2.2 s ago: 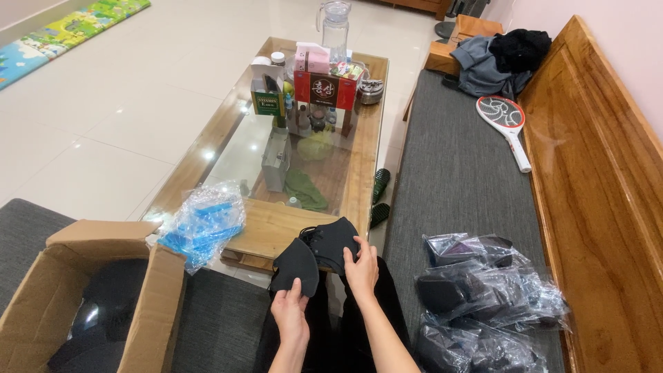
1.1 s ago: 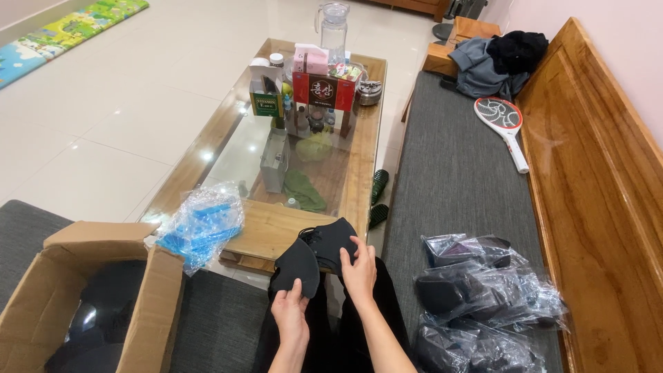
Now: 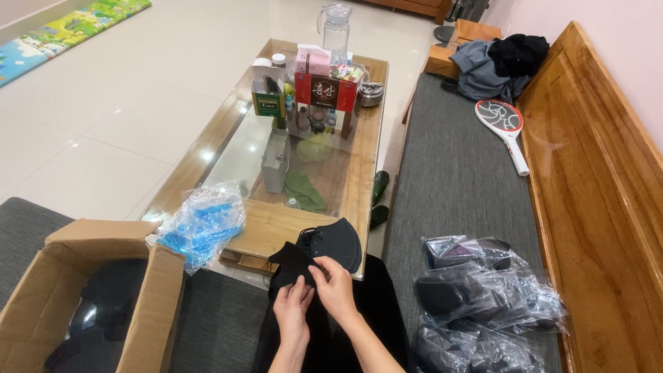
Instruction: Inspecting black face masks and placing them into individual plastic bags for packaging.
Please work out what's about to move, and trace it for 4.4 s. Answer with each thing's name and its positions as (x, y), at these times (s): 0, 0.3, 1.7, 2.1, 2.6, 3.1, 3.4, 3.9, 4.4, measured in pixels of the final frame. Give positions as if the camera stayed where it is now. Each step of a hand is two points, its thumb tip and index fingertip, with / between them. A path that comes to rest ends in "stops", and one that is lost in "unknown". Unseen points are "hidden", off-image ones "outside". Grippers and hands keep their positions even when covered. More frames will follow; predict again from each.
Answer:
single black face mask: (293, 265) (316, 239) (333, 245) (332, 246) hidden hidden hidden hidden hidden
left hand: (299, 280)/(302, 281) (298, 280)/(297, 274) (299, 282)/(298, 275) (323, 277)/(324, 271) (322, 274)/(325, 272) (324, 246)/(313, 204) (326, 249)/(335, 223) (328, 249)/(334, 225) (324, 251)/(330, 233)
right hand: (312, 270)/(313, 264) (333, 249)/(334, 245) (338, 251)/(364, 234) (335, 253)/(356, 241) (335, 254)/(351, 240) (331, 250)/(345, 235) (332, 253)/(341, 240) (336, 253)/(339, 239) (337, 256)/(337, 239)

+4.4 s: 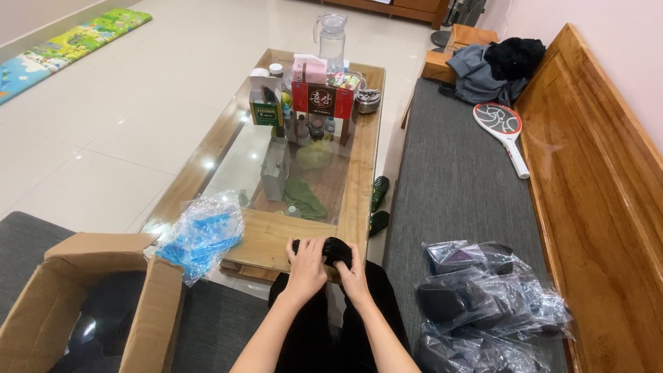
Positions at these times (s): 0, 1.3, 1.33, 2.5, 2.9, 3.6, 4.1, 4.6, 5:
stack of black face masks: (330, 251) (330, 253) (330, 253) (332, 255) (332, 256) (323, 270) (327, 268) stops
left hand: (323, 260)/(328, 241) (323, 266)/(330, 236) (324, 266)/(330, 236) (326, 272)/(330, 236) (329, 270)/(330, 236) (321, 264)/(320, 249) (312, 252)/(318, 246) (257, 248)/(238, 233) (255, 250)/(255, 240)
right hand: (335, 264)/(335, 247) (340, 266)/(339, 249) (339, 266)/(338, 249) (339, 267)/(339, 250) (340, 268)/(339, 253) (331, 278)/(328, 264) (332, 273)/(330, 255) (340, 270)/(337, 258) (339, 272)/(336, 263)

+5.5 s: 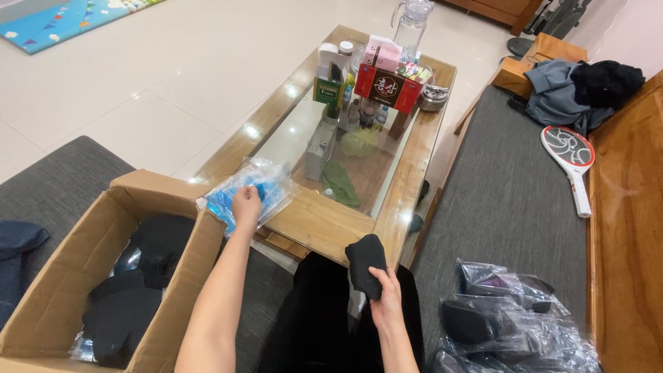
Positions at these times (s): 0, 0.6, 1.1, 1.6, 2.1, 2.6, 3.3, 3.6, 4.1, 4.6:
stack of black face masks: (367, 264) (369, 267) (389, 267) (387, 264) (377, 266) (378, 269) (377, 265) (365, 270) (372, 272) (349, 289)
clear plastic bag with blue print: (256, 190) (288, 186) (340, 247) (338, 240) (345, 238) (369, 233) (380, 250) (364, 263) (372, 272) (355, 293)
left hand: (253, 189)/(256, 191) (295, 213)/(303, 206) (298, 258)/(306, 257) (359, 262)/(353, 251) (351, 252)/(349, 249) (363, 265)/(363, 261) (353, 266)/(320, 240) (345, 265)/(348, 251) (324, 256)/(336, 247) (340, 279)/(349, 277)
right hand: (374, 271)/(373, 259) (377, 273)/(375, 260) (397, 274)/(397, 261) (391, 270)/(397, 259) (383, 271)/(382, 262) (381, 274)/(383, 256) (387, 268)/(388, 256) (377, 271)/(372, 259) (381, 283)/(380, 260) (364, 288)/(361, 270)

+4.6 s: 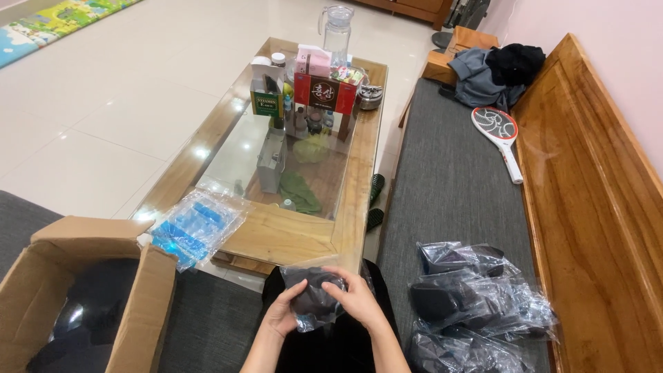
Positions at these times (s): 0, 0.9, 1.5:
stack of black face masks: (315, 292) (329, 255) (332, 256)
clear plastic bag with blue print: (314, 293) (327, 256) (330, 257)
left hand: (305, 284)/(315, 280) (317, 273)/(306, 231) (317, 266)/(317, 245)
right hand: (327, 288)/(323, 271) (331, 271)/(340, 246) (330, 271)/(338, 246)

